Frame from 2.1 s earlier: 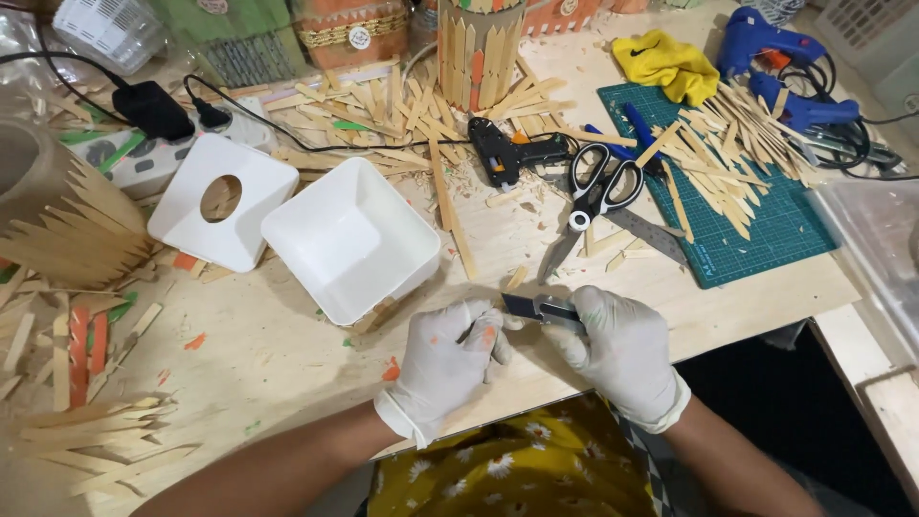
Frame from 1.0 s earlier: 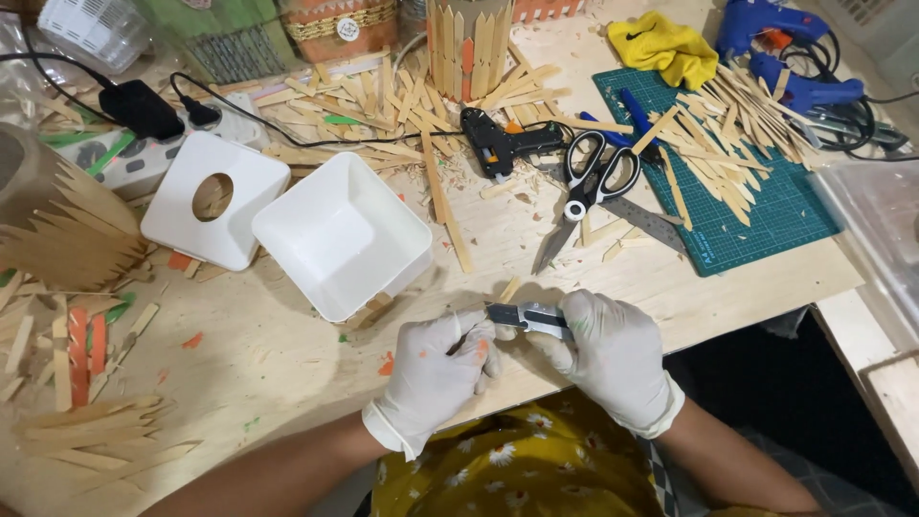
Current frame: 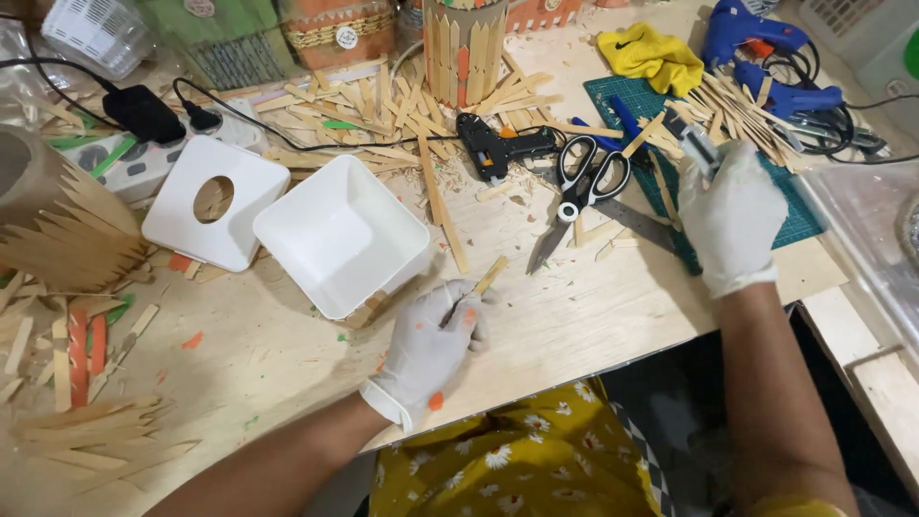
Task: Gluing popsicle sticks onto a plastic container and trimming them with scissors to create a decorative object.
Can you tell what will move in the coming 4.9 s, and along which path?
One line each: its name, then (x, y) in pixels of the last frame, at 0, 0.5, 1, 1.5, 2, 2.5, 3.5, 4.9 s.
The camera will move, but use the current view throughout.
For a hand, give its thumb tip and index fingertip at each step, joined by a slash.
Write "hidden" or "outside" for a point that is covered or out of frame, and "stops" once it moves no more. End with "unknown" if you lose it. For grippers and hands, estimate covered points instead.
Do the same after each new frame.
utility knife: (696, 144) (718, 150) stops
green-faced popsicle stick: (488, 277) (497, 247) (495, 237) (473, 222) (464, 231) (465, 238) (464, 235) (466, 228)
black hot glue gun: (495, 145) (495, 145) (494, 143) (553, 99) (534, 190) (523, 193) (523, 187) (533, 131)
left hand: (466, 312)/(494, 308) (502, 278)/(500, 270) (495, 266)/(497, 256) (483, 253)/(478, 245) (466, 254)/(469, 255) (469, 255)/(476, 257) (473, 259)/(476, 253) (475, 261)/(474, 256)
right hand: (696, 157)/(722, 159) (613, 142)/(625, 117) (519, 168)/(499, 124) (539, 139)/(533, 108) (542, 221)/(538, 190) (525, 232)/(524, 199) (520, 230)/(524, 194) (529, 174)/(536, 155)

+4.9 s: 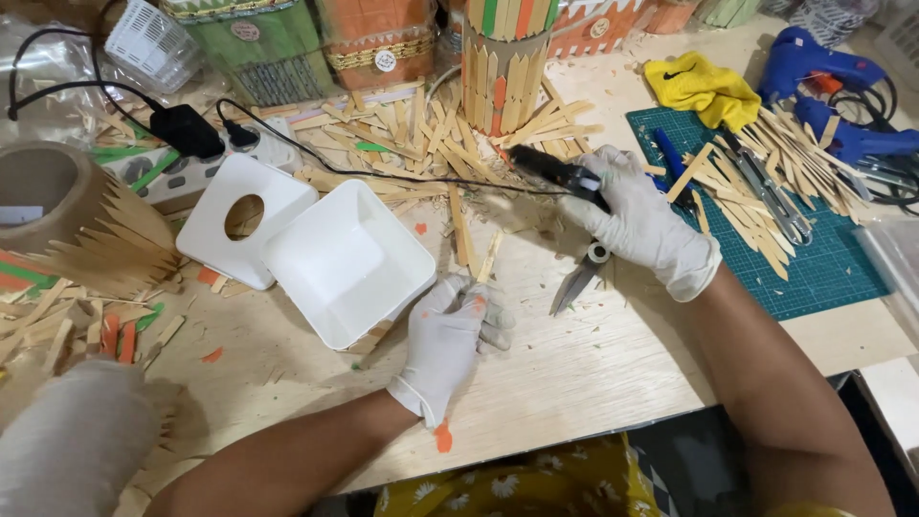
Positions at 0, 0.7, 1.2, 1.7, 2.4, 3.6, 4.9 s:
green-faced popsicle stick: (488, 260) (505, 266) (511, 266) (550, 218) (619, 134) (506, 267) (496, 268)
black hot glue gun: (563, 175) (540, 213) stops
white square plastic container: (350, 266) (350, 266) (350, 266) (350, 266) (451, 222) (475, 247) (472, 240)
left hand: (494, 296)/(494, 290) (495, 302)/(502, 308) (493, 297)/(506, 309) (397, 286)/(432, 251) (433, 218)/(422, 258) (443, 272)/(471, 255) (484, 274)/(480, 255)
right hand: (559, 208)/(567, 188) (519, 252)/(523, 240) (527, 242)/(533, 242) (589, 165)/(598, 169) (635, 154)/(654, 153) (532, 270)/(541, 255) (535, 256)/(545, 268)

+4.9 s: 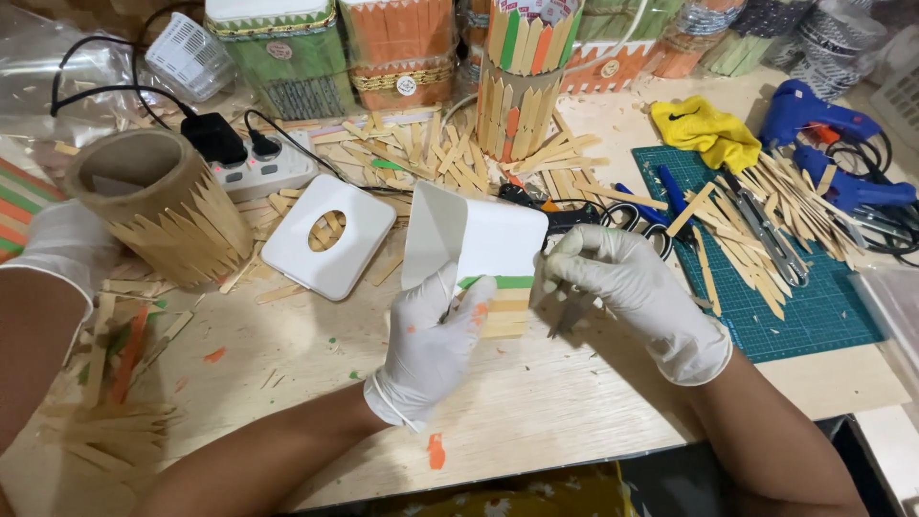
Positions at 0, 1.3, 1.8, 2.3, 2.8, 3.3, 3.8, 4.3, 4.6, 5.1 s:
green-faced popsicle stick: (498, 283) (505, 277) (500, 277) (483, 259) (496, 282) hidden hidden hidden hidden hidden
white square plastic container: (477, 256) (482, 260) (481, 259) (472, 251) (481, 257) (472, 254) (465, 249) (473, 362) (474, 347) (474, 347)
left hand: (487, 289)/(484, 270) (486, 269)/(485, 235) (476, 278)/(479, 248) (452, 239)/(461, 217) (486, 249)/(497, 213) (436, 198)/(442, 178) (412, 235)/(397, 208) (397, 310)/(369, 313) (426, 271)/(384, 296) (435, 177)/(466, 178)
right hand: (537, 274)/(546, 287) (535, 259)/(545, 270) (526, 274)/(537, 273) (517, 297)/(523, 281) (539, 253)/(534, 201) (544, 243)/(559, 222) (574, 210)/(569, 223) (642, 165)/(631, 169) (667, 159)/(670, 158) (653, 189)/(654, 187)

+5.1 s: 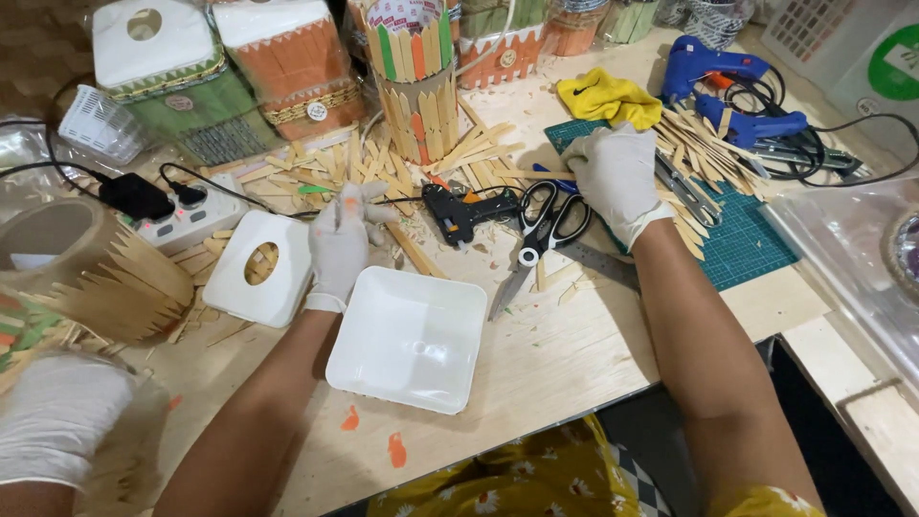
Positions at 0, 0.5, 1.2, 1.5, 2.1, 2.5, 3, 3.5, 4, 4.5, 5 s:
black and white scissors: (530, 253) (530, 253) (530, 253) (530, 253) (525, 253) (528, 255) (543, 181) (474, 208) (449, 220) stops
plain wooden popsicle stick: hidden hidden (492, 170) (412, 207) (390, 220) (397, 225) (399, 224) (382, 206) (403, 228) (410, 232) (412, 234)
left hand: (350, 191)/(382, 186) (349, 200)/(391, 206) (403, 193)/(409, 166) (430, 220)/(429, 204) (391, 204)/(402, 200) (397, 203)/(403, 200) (397, 207)/(406, 195) (403, 196)/(382, 171) (420, 214)/(406, 189) (425, 220)/(413, 198) (429, 227)/(420, 204)
right hand: (573, 162)/(574, 161) (589, 172)/(623, 181) (493, 177)/(501, 175) (431, 231)/(442, 221) (562, 221)/(545, 188) (566, 236)/(544, 202) (616, 164)/(590, 149) (428, 259)/(444, 235) (442, 271)/(466, 254) (443, 272)/(468, 260) (442, 276)/(471, 266)

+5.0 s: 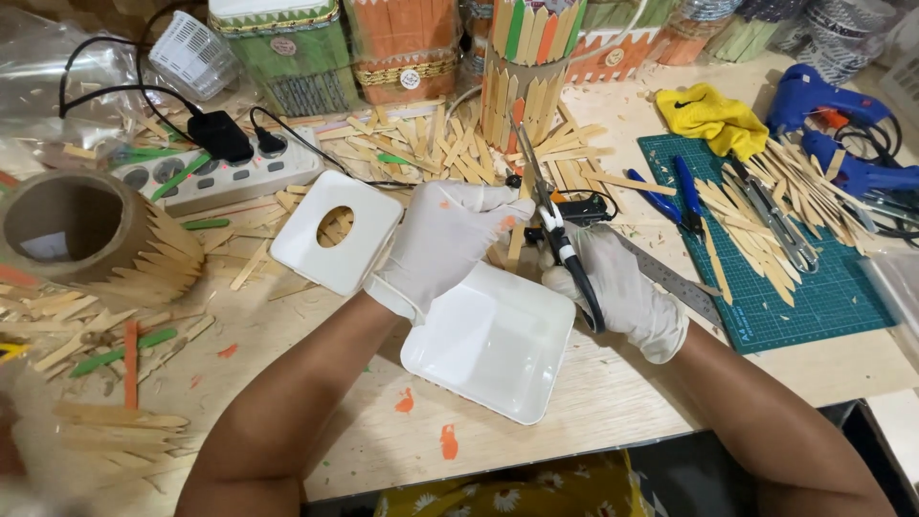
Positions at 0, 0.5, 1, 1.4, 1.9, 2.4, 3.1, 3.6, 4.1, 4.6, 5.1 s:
black and white scissors: (550, 218) (553, 218) (550, 215) (562, 216) (554, 219) (555, 218) (555, 219) (558, 217) (628, 170) (715, 229) (716, 225)
plain wooden popsicle stick: (518, 223) (521, 226) (514, 219) (480, 228) (515, 229) (519, 232) (523, 235) (526, 241) (509, 212) (545, 280) (621, 340)
left hand: (530, 218)/(522, 192) (538, 218)/(526, 196) (522, 208)/(513, 193) (474, 153)/(500, 146) (533, 206)/(523, 177) (533, 212)/(528, 184) (534, 215)/(529, 187) (536, 217)/(529, 190) (516, 192)/(510, 169) (544, 256)/(544, 260) (622, 352)/(612, 354)
right hand: (528, 271)/(555, 266) (530, 262)/(552, 262) (527, 255)/(558, 264) (539, 254)/(550, 259) (536, 267)/(539, 255) (539, 268)/(542, 259) (537, 270)/(544, 263) (533, 260)/(552, 256) (595, 215)/(619, 225) (728, 274)/(768, 255) (612, 380)/(621, 359)

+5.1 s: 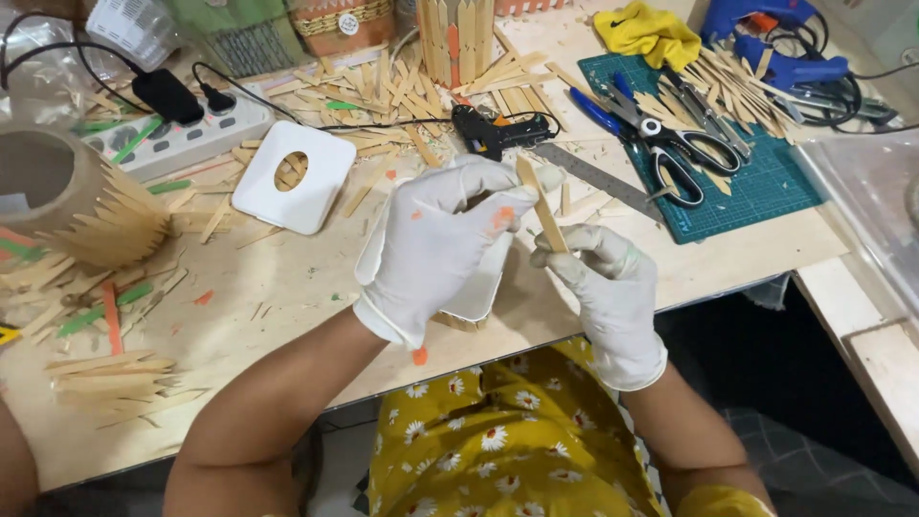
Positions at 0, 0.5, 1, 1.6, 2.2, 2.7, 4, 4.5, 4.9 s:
green-faced popsicle stick: hidden hidden (496, 232) (473, 243) (478, 244) (470, 250) (375, 175) stops
white square plastic container: (467, 280) (429, 242) (464, 221) (460, 232) (456, 230) (452, 233) (377, 171) (383, 173) (376, 173)
black and white scissors: (653, 131) (653, 131) (653, 131) (653, 131) (653, 131) (653, 131) (651, 128) (670, 87) (492, 254)
plain wooden popsicle stick: (543, 205) (605, 221) (550, 240) (494, 238) (489, 233) (484, 240) (397, 153) stops
left hand: (533, 201)/(525, 204) (518, 299)/(486, 265) (475, 249)/(485, 231) (449, 258)/(464, 254) (452, 228)/(466, 233) (443, 235)/(418, 262) (339, 178)/(351, 162) (344, 183)/(348, 210) (336, 179)/(342, 203)
right hand: (547, 253)/(555, 236) (621, 246)/(623, 243) (590, 262)/(605, 247) (540, 248)/(548, 234) (529, 245)/(536, 227) (531, 251)/(534, 228) (668, 157)/(712, 164) (684, 145)/(699, 153) (499, 320)/(490, 322)

